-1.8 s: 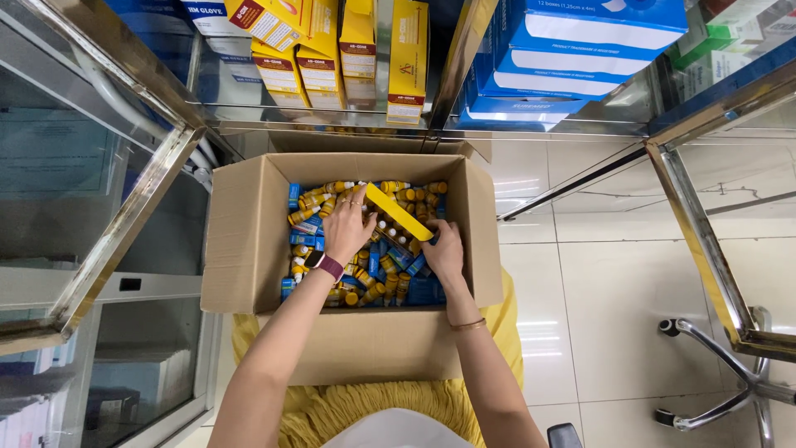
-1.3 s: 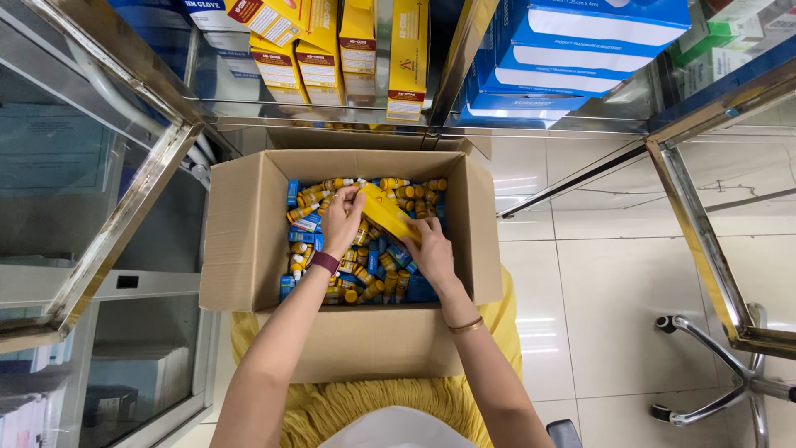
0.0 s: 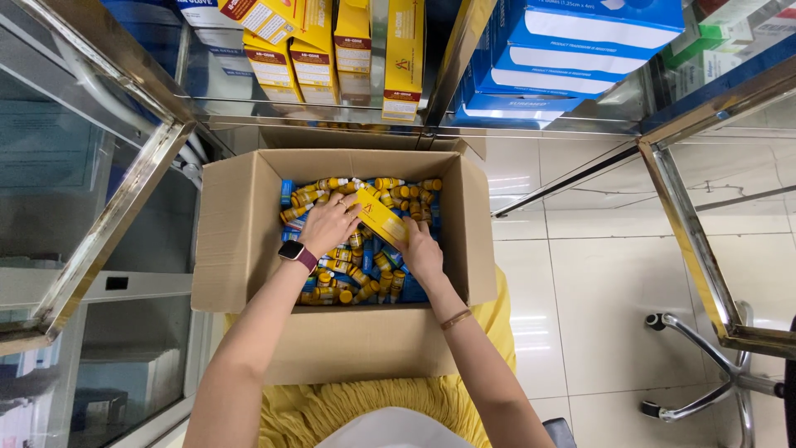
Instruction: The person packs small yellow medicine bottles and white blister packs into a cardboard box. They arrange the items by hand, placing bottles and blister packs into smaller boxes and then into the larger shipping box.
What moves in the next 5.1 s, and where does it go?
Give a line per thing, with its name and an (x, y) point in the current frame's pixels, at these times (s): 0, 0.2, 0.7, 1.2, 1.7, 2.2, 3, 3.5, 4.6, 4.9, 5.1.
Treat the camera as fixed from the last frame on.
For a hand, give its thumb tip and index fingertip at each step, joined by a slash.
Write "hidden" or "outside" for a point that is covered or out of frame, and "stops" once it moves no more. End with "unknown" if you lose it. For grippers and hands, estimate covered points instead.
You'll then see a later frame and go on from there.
yellow medicine carton: (381, 219) (381, 224) (376, 218) (354, 225) (373, 179) (310, 222) (341, 119) (318, 92) (314, 75) stops
yellow medicine carton: (353, 30) (353, 30) (353, 30) outside (311, 16) (174, 291) (202, 289) (225, 272) (339, 266) (366, 243) (372, 230)
left hand: (356, 220)/(356, 209) (353, 228)/(366, 201) (350, 178)/(354, 153) outside (294, 69)/(295, 77) (136, 275)/(78, 251) (176, 297)/(177, 286) (197, 285)/(198, 274) (344, 280)/(337, 251) (343, 253)/(311, 229) (340, 237)/(330, 242)
right hand: (396, 243)/(406, 216) (394, 243)/(409, 221) (386, 245)/(404, 211) (385, 243)/(402, 212) (402, 210)/(427, 188) (378, 198)/(369, 154) (351, 67)/(326, 63) (326, 162)/(308, 137) (375, 255)/(362, 243) (404, 221)/(396, 216) (409, 211)/(400, 209)

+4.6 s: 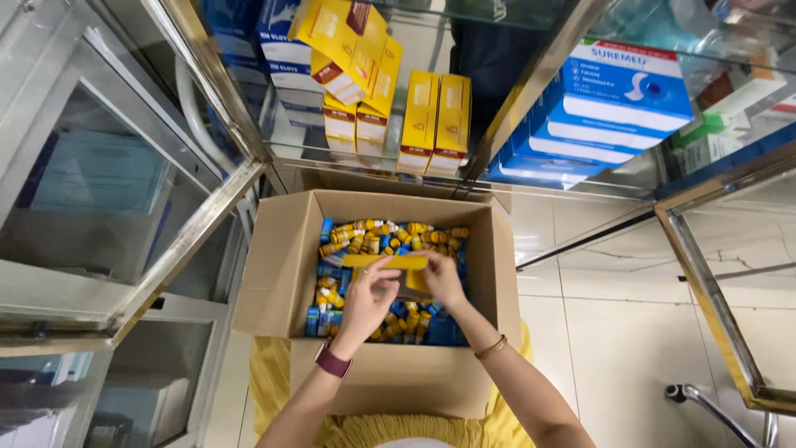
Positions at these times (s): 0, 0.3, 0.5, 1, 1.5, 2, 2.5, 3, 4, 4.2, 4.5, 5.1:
yellow medicine carton: (388, 273) (409, 256) (412, 246) (421, 240) (420, 227) (419, 223) (415, 232) (392, 239) (391, 243) (392, 244) (391, 256) (391, 249)
small yellow bottle with white cap: hidden hidden hidden hidden (386, 267) (410, 255) (416, 234) (397, 237) (423, 246) (419, 263) stops
left hand: (397, 284)/(391, 258) (392, 261)/(365, 237) (383, 249)/(372, 254) (369, 272)/(371, 267) (375, 282)/(368, 270) (400, 252)/(399, 253) (405, 238)/(403, 234) (387, 238)/(387, 235) (408, 252)/(409, 251) (377, 284)/(381, 283) (370, 297)/(381, 290) (408, 281)/(406, 272)
right hand: (419, 267)/(408, 255) (444, 241)/(437, 235) (448, 232)/(439, 230) (447, 231)/(452, 219) (449, 239)/(464, 220) (415, 259)/(409, 261) (447, 223)/(449, 228) (404, 228)/(425, 225) (432, 243)/(431, 241) (436, 243)/(433, 241) (430, 249)/(436, 232) (428, 250)/(425, 241)

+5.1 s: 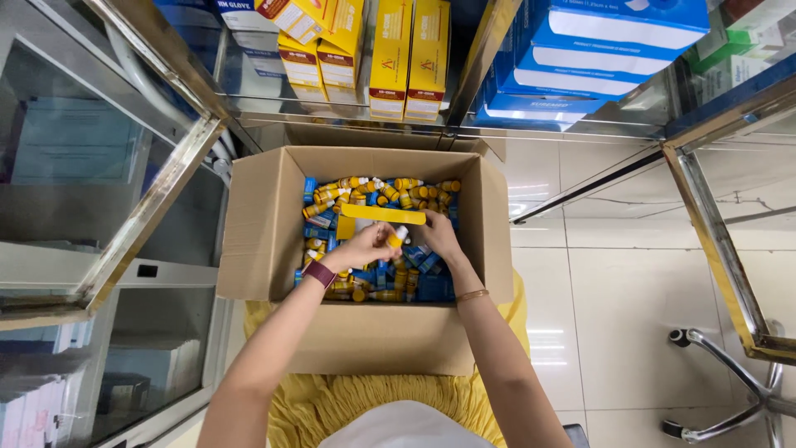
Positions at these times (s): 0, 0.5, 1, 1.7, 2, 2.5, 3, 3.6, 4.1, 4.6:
small yellow bottle with white cap: (397, 238) (383, 219) (390, 220) (405, 230) stops
small yellow bottle with white cap: hidden hidden hidden hidden hidden hidden hidden (365, 285) (384, 237) (390, 229)
left hand: (398, 257)/(397, 247) (388, 211)/(390, 219) (401, 222)/(392, 218) (399, 235)/(394, 236) (344, 270)/(346, 259) (371, 260)/(367, 260) (364, 288)/(369, 272) (359, 287)/(357, 285) (394, 239)/(388, 247) (394, 222)/(396, 220)

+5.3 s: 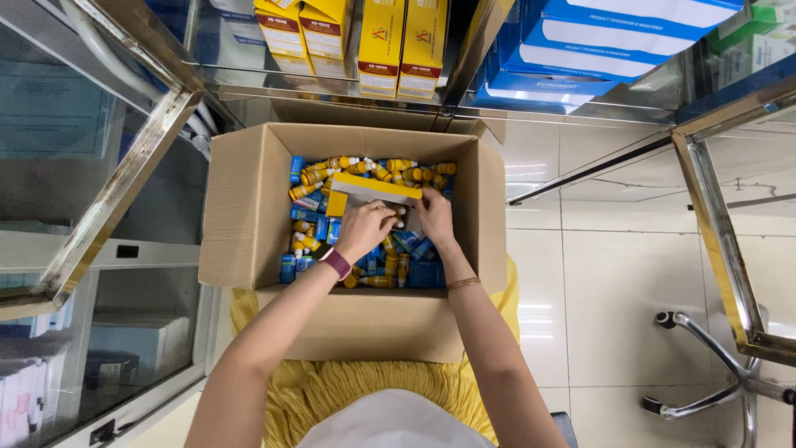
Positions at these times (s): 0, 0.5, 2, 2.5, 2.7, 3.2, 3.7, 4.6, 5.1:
small yellow bottle with white cap: hidden hidden hidden hidden (313, 248) (314, 248) (355, 229) (372, 219) (372, 219)
left hand: (394, 222)/(391, 218) (323, 280)/(323, 258) (395, 217)/(387, 210) (341, 205)/(342, 210) (310, 228)/(306, 227) (308, 228)/(307, 224) (343, 224)/(342, 226) (332, 187)/(328, 194) (313, 221)/(314, 225)

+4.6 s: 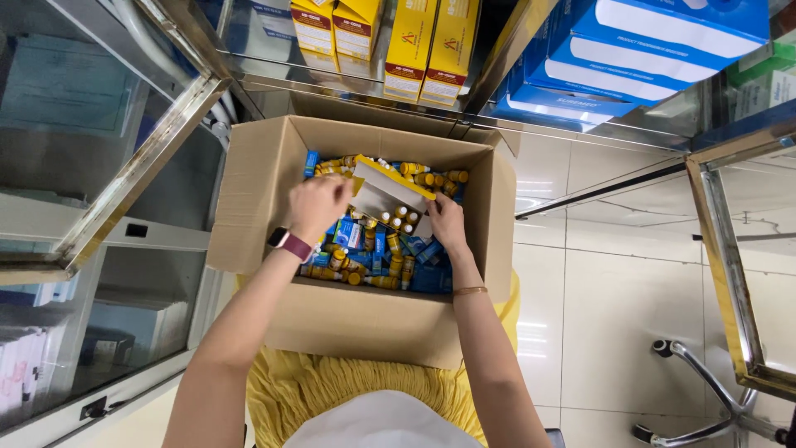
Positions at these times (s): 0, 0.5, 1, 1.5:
left hand: (348, 182)/(343, 188) (323, 214)/(324, 219) (378, 209)/(380, 204) (389, 205)/(388, 205)

